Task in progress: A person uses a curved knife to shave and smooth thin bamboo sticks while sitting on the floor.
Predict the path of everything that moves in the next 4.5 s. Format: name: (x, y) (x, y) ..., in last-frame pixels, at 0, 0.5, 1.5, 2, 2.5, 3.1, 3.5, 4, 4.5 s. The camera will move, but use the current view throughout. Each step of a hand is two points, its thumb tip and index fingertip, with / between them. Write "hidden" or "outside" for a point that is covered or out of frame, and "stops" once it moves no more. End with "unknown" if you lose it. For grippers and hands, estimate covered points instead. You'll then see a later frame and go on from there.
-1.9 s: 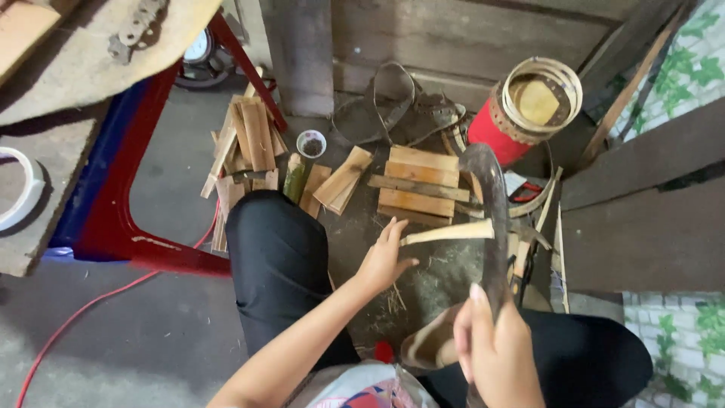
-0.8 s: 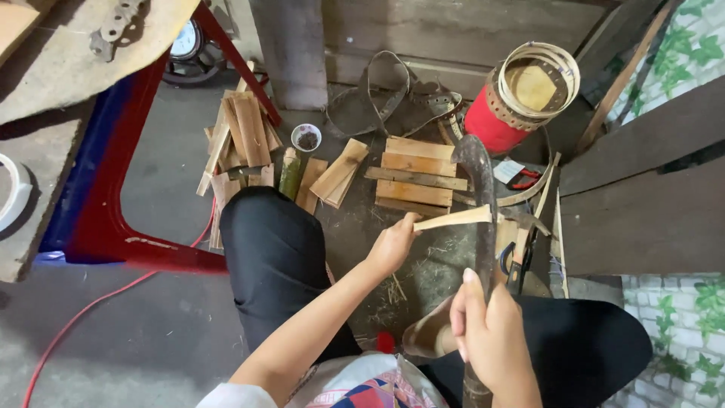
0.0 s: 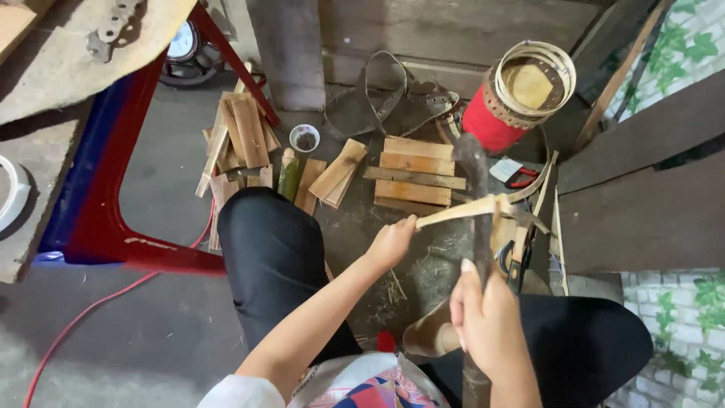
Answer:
curved knife with wooden handle: (480, 258) (483, 251) (489, 252) (532, 261) (518, 268) (668, 291) (536, 265) (520, 260) (514, 266)
long thin bamboo stick: (444, 215) (451, 209) (458, 208) (481, 211) (475, 218) (402, 108) (339, 118) (361, 132) (381, 154)
left hand: (417, 229)/(415, 221) (417, 223)/(415, 216) (421, 231)/(412, 222) (459, 217)/(447, 213) (457, 219)/(438, 218) (401, 105)/(424, 115) (324, 104)/(356, 95) (365, 136)/(389, 138) (388, 163)/(409, 163)
right hand: (470, 270)/(459, 282) (472, 263)/(458, 295) (481, 252)/(469, 250) (514, 270)/(514, 222) (504, 281)/(488, 280) (642, 305)/(629, 283) (525, 268)/(515, 226) (504, 271)/(496, 230) (499, 270)/(492, 234)

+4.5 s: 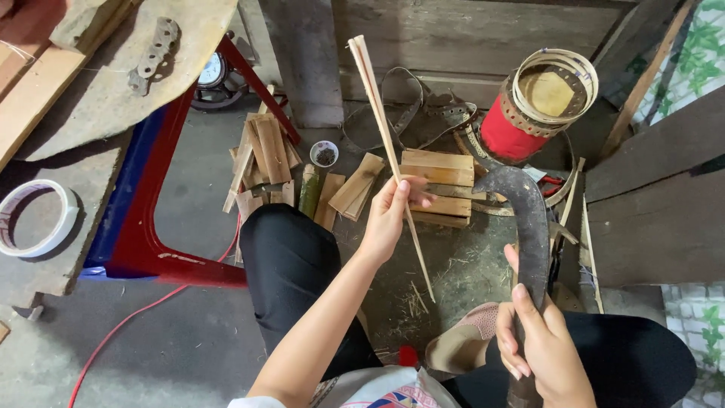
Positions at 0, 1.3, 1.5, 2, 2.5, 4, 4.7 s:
curved knife with wooden handle: (532, 281) (531, 283) (530, 283) (533, 285) (530, 287) (620, 295) (700, 306)
long thin bamboo stick: (397, 172) (399, 177) (394, 178) (388, 180) (380, 180) (476, 250) (515, 295)
left hand: (403, 181)/(424, 180) (411, 188)/(411, 183) (410, 180)/(409, 184) (370, 164)/(378, 146) (371, 166)/(380, 153) (460, 259)/(465, 251) (487, 298)/(499, 290)
right hand: (517, 285)/(509, 248) (517, 286)/(509, 250) (516, 290)/(508, 252) (517, 291)/(511, 252) (514, 292)/(510, 253) (602, 305)/(577, 249) (705, 325)/(623, 289)

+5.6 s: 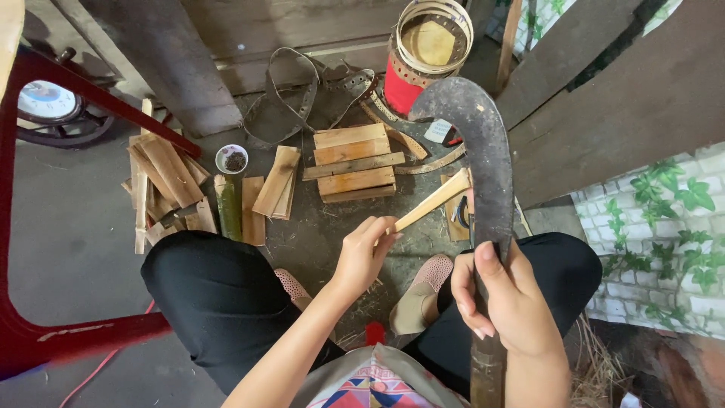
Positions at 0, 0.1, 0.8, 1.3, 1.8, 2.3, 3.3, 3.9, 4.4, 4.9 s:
curved knife with wooden handle: (493, 232) (490, 232) (432, 247) (411, 234) (409, 245) (398, 237) (387, 243) (389, 251) (396, 256) (397, 251)
long thin bamboo stick: (413, 215) (411, 215) (401, 204) (381, 200) (380, 202) (380, 197) (381, 196) (368, 187) (371, 169) (370, 174)
left hand: (394, 237)/(396, 227) (394, 235)/(395, 224) (397, 225)/(392, 210) (376, 223)/(372, 221) (373, 222)/(366, 216) (375, 229)/(362, 209) (364, 227)/(361, 220) (332, 201)/(315, 192) (383, 157)/(371, 146) (383, 153)/(362, 129)
right hand: (486, 242)/(466, 194) (483, 243)/(465, 194) (425, 233)/(409, 223) (411, 217)/(389, 200) (402, 219)/(376, 227) (392, 217)/(369, 226) (378, 229)/(364, 248) (378, 225)/(368, 229) (384, 225)/(374, 222) (378, 229)/(370, 230)

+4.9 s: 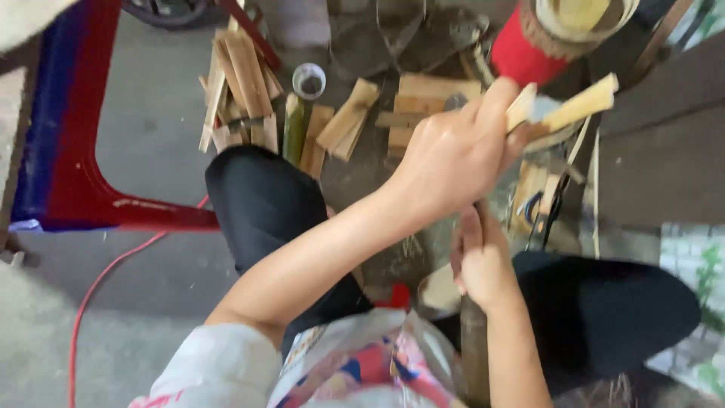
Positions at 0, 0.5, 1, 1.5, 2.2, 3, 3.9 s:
curved knife with wooden handle: (471, 232) (468, 229) (470, 229) (471, 226) (462, 231) (464, 249) (458, 247)
long thin bamboo stick: (487, 142) (480, 143) (501, 146) (479, 165) (477, 163) (489, 169) (491, 169)
narrow split bamboo strip: hidden hidden hidden (534, 150) (521, 149) (554, 170) (549, 171)
left hand: (510, 122)/(501, 87) (506, 125)/(492, 121) (532, 158)/(510, 125) (437, 185)/(435, 183) (442, 208)/(430, 193) (426, 201)/(428, 194) (415, 206)/(412, 197)
right hand: (462, 204)/(444, 201) (465, 206)/(463, 194) (469, 211)/(450, 224) (468, 208)/(447, 232) (463, 201)/(447, 243) (466, 205)/(448, 222) (458, 209)/(446, 214)

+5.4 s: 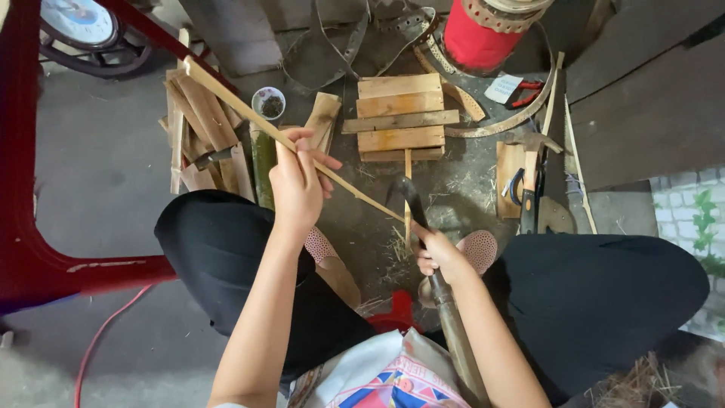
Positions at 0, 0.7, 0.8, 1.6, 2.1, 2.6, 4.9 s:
curved knife with wooden handle: (433, 272) (429, 267) (443, 273) (428, 285) (441, 272) (429, 281) (390, 265)
long thin bamboo stick: (306, 153) (286, 169) (288, 169) (290, 157) (237, 151) (286, 155) (303, 157)
narrow split bamboo strip: (408, 202) (386, 218) (389, 212) (403, 264) (400, 255) stops
left hand: (299, 143)/(311, 135) (278, 156)/(287, 152) (279, 155)/(289, 151) (290, 154)/(296, 146) (248, 145)/(256, 139) (245, 151)/(252, 140) (297, 145)/(299, 137)
right hand: (414, 225)/(412, 241) (407, 239)/(413, 246) (415, 231)/(431, 253) (395, 243)/(409, 235) (436, 245)/(444, 243) (431, 251)/(434, 257) (537, 323)/(530, 282)

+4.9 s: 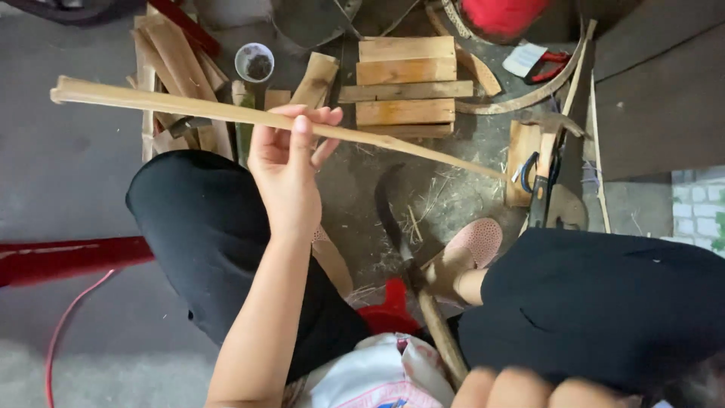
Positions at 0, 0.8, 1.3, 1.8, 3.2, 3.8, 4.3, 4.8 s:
curved knife with wooden handle: (413, 275) (408, 258) (434, 267) (543, 228) (468, 252) (456, 252) (460, 251) (469, 254)
long thin bamboo stick: (306, 127) (245, 117) (184, 120) (302, 156) (305, 126) (308, 124) (321, 142) (344, 150)
left hand: (299, 111)/(302, 101) (270, 108)/(263, 107) (188, 111)/(190, 90) (326, 152)/(308, 167) (328, 148)/(310, 144) (339, 153)/(321, 132) (323, 156)/(323, 108) (359, 166)/(344, 153)
right hand: (614, 378)/(603, 320) (402, 249)/(410, 246) (424, 255)/(411, 252) (518, 264)/(486, 235) (439, 275)/(428, 231) (425, 280)/(414, 233) (432, 284)/(418, 231) (455, 286)/(428, 224)

